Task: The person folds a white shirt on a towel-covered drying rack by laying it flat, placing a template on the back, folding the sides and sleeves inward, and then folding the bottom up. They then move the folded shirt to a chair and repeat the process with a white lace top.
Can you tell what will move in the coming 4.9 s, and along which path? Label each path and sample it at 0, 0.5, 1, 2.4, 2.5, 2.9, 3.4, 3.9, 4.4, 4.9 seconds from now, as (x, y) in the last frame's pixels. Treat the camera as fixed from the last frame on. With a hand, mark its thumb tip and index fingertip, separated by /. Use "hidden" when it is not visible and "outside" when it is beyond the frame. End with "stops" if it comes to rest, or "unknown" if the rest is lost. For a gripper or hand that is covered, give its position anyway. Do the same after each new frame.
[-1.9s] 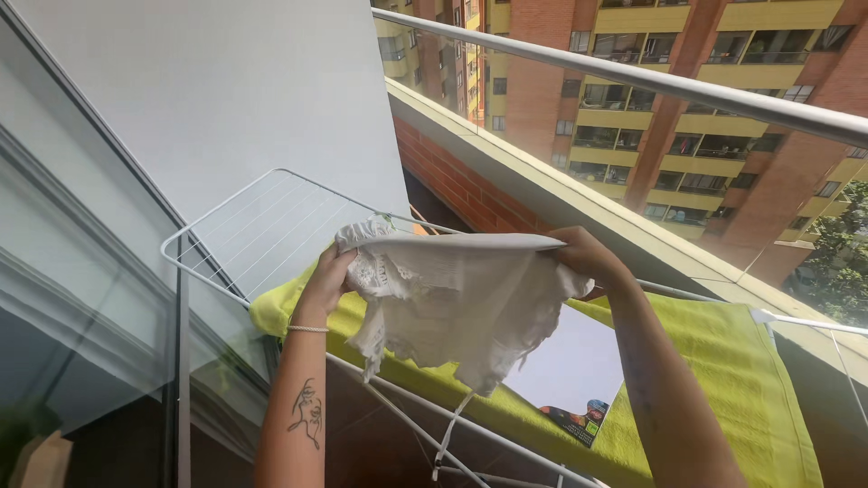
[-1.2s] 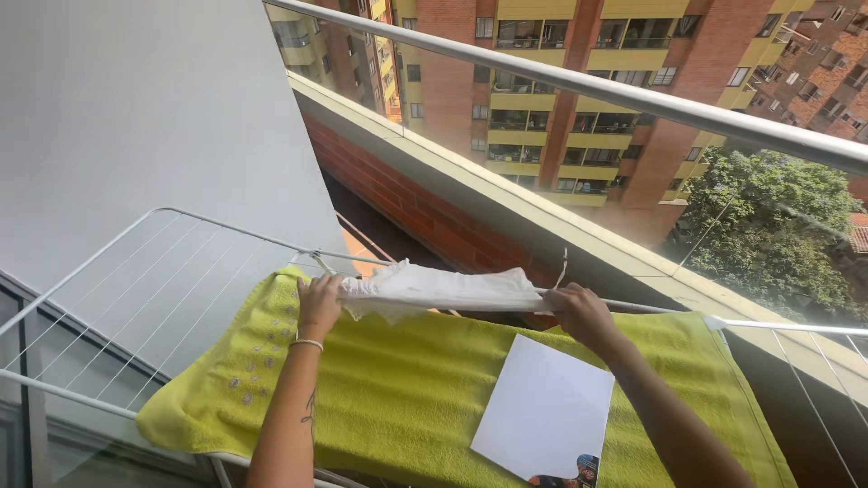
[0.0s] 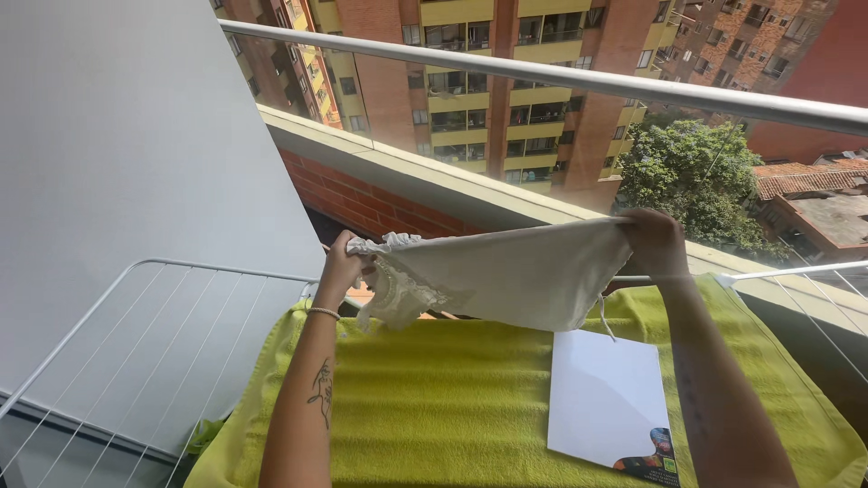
white lace top: (495, 277) (484, 276) (476, 279) (477, 408) (477, 407) (486, 408) (489, 390) (504, 391) (473, 399) (473, 399)
white rectangular folding template: (609, 403) (609, 403) (609, 403) (609, 403) (609, 403) (609, 403) (609, 403) (609, 403) (618, 398) (709, 398)
left hand: (367, 254)/(368, 249) (357, 260)/(359, 258) (363, 271)/(363, 264) outside (354, 471)/(362, 485) (477, 351)/(497, 351) (542, 309)/(551, 313) (553, 315)/(570, 308) (534, 356)/(545, 343) (449, 403)/(446, 388)
right hand: (622, 224)/(613, 216) (604, 218)/(598, 212) (597, 247)/(592, 236) outside outside (599, 424)/(588, 426) (581, 401)/(578, 383) (596, 396)/(596, 386) (655, 394)/(674, 391) (779, 396)/(777, 398)

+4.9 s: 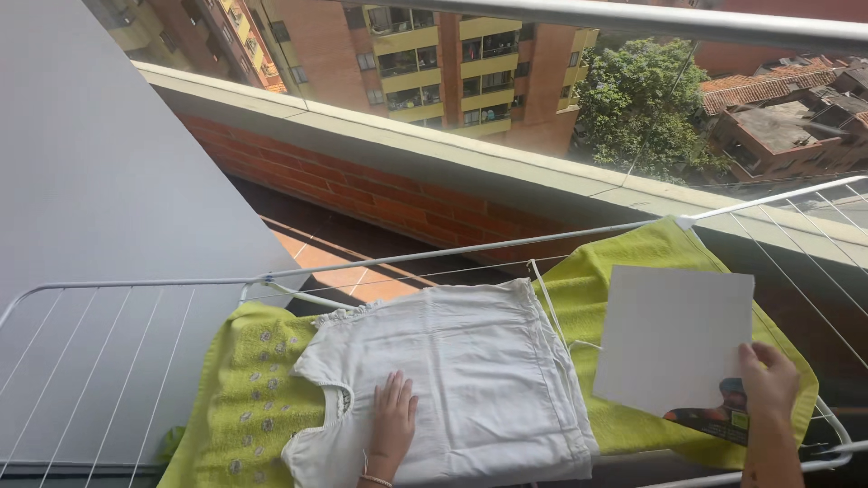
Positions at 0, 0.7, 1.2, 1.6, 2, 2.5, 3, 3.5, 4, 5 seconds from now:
white rectangular folding template: (675, 350) (485, 325) (478, 327) (469, 324) (441, 361) (429, 402) (399, 394) (398, 390) (393, 390) (391, 371)
left hand: (418, 395)/(414, 379) (308, 428)/(289, 408) (305, 362)/(289, 360) (296, 377)/(281, 358) (335, 378)/(377, 373) (368, 442)/(370, 416) (322, 428)/(313, 408) (350, 456)/(324, 409) (352, 464)/(328, 412) outside
right hand: (744, 346)/(742, 346) (541, 352)/(541, 349) (536, 351)/(538, 344) (523, 341)/(524, 335) (468, 411)/(450, 409) (493, 411)/(491, 379) (455, 408)/(447, 389) (452, 404)/(454, 376) (446, 406)/(451, 383) (570, 452)/(567, 443)

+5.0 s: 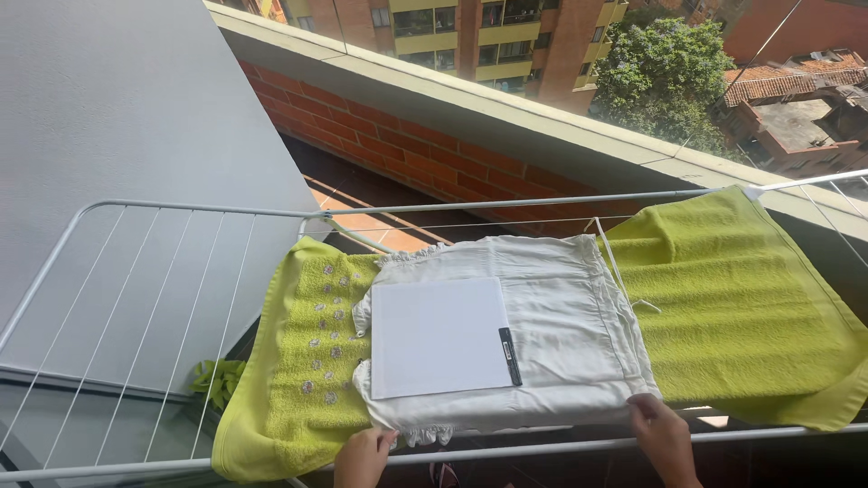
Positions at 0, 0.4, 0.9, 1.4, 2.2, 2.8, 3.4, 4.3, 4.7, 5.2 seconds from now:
white lace top: (515, 336) (515, 332) (519, 345) (512, 319) (512, 322) (512, 322) (508, 319) (513, 324) (504, 337) (496, 337)
left hand: (396, 430)/(386, 443) (394, 429)/(387, 446) (399, 433)/(402, 435) (392, 368)/(379, 352) (422, 278)/(426, 269) (445, 254)/(445, 242) (418, 264)/(411, 249) (396, 286)/(400, 278) (387, 311)/(397, 302) (477, 323)/(480, 316)
right hand: (632, 409)/(629, 401) (644, 413)/(676, 375) (651, 413)/(654, 374) (642, 354)/(637, 343) (568, 298)/(566, 278) (528, 270)/(518, 263) (537, 250)/(535, 231) (563, 263)/(558, 257) (591, 301)/(584, 296) (606, 303)/(599, 302)

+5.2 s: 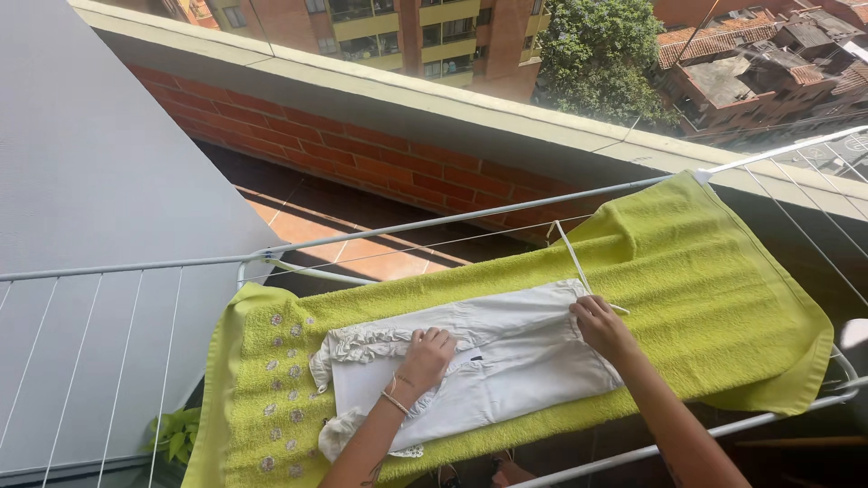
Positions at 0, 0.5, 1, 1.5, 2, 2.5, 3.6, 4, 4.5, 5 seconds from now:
white lace top: (472, 363) (474, 369) (480, 364) (497, 362) (517, 355) (532, 358) (503, 362) (495, 361) stops
left hand: (450, 353)/(452, 345) (441, 360)/(445, 357) (522, 352)/(518, 352) (580, 326)/(567, 294) (579, 322)/(563, 294) (570, 320)/(558, 305) (564, 294)/(569, 288) (575, 294)/(590, 284) (569, 285)/(581, 282) (553, 273)/(561, 276)
right hand: (578, 312)/(571, 313) (597, 326)/(581, 322) (613, 327)/(584, 305) (628, 308)/(626, 299) (675, 283)/(684, 288) (598, 309)/(579, 308) (585, 331)/(578, 329) (629, 327)/(628, 331) (600, 343)/(604, 344) (589, 342)/(572, 328)

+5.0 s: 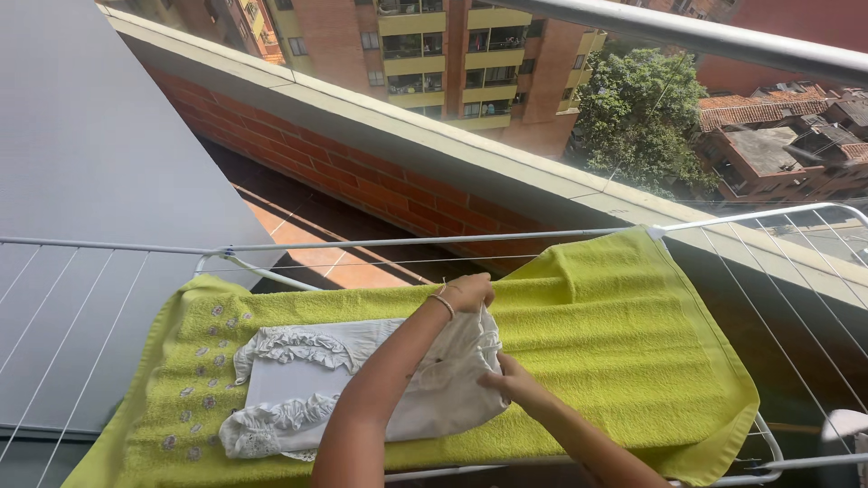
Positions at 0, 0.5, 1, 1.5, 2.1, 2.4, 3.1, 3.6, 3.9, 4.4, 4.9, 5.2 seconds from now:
white lace top: (373, 380) (293, 388) (301, 389) (293, 396) (302, 396) (302, 396) (302, 396) (307, 402) (313, 402) (319, 400) (313, 390) (308, 392)
left hand: (476, 308)/(482, 312) (325, 307)/(337, 314) (280, 333)/(292, 337) (319, 330)/(325, 330) (328, 361)/(334, 334) (333, 353)/(341, 328) (300, 348)/(299, 321) (278, 449)/(268, 457) (290, 455)/(279, 462) (282, 458)/(273, 462) (261, 403)/(257, 393) (257, 403)/(254, 379)
right hand: (479, 380)/(473, 364) (313, 399)/(307, 376) (267, 419)/(281, 404) (332, 382)/(326, 375) (360, 363)/(367, 337) (311, 428)/(312, 389) outside/(238, 461) (318, 355)/(308, 332) (291, 355)/(283, 333) (290, 353)/(283, 326) (283, 465)/(263, 426) (288, 461)/(257, 428)

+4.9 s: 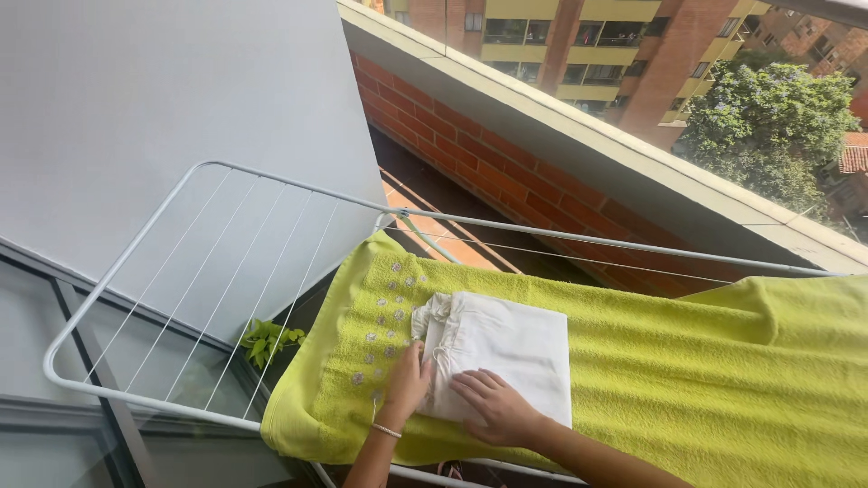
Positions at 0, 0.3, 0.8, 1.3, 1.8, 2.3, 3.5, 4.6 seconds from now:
white lace top: (495, 359) (492, 360) (494, 361) (496, 362) (544, 367) (652, 366) (631, 386) (625, 385)
white rectangular folding template: (434, 339) (434, 339) (433, 339) (431, 339) (515, 352) (676, 298) (686, 377) (676, 378)
left hand: (430, 357)/(424, 347) (429, 357)/(425, 333) (464, 302)/(459, 290) (479, 301)/(475, 297) (508, 303)/(518, 312) (606, 279)/(597, 288) (660, 331)/(639, 312) (660, 399)/(649, 362)
right hand: (463, 422)/(448, 381) (457, 419)/(437, 380) (449, 398)/(433, 378) (447, 396)/(432, 378) (557, 409)/(561, 382) (721, 351)/(712, 332) (696, 436)/(677, 423) (681, 379)/(676, 378)

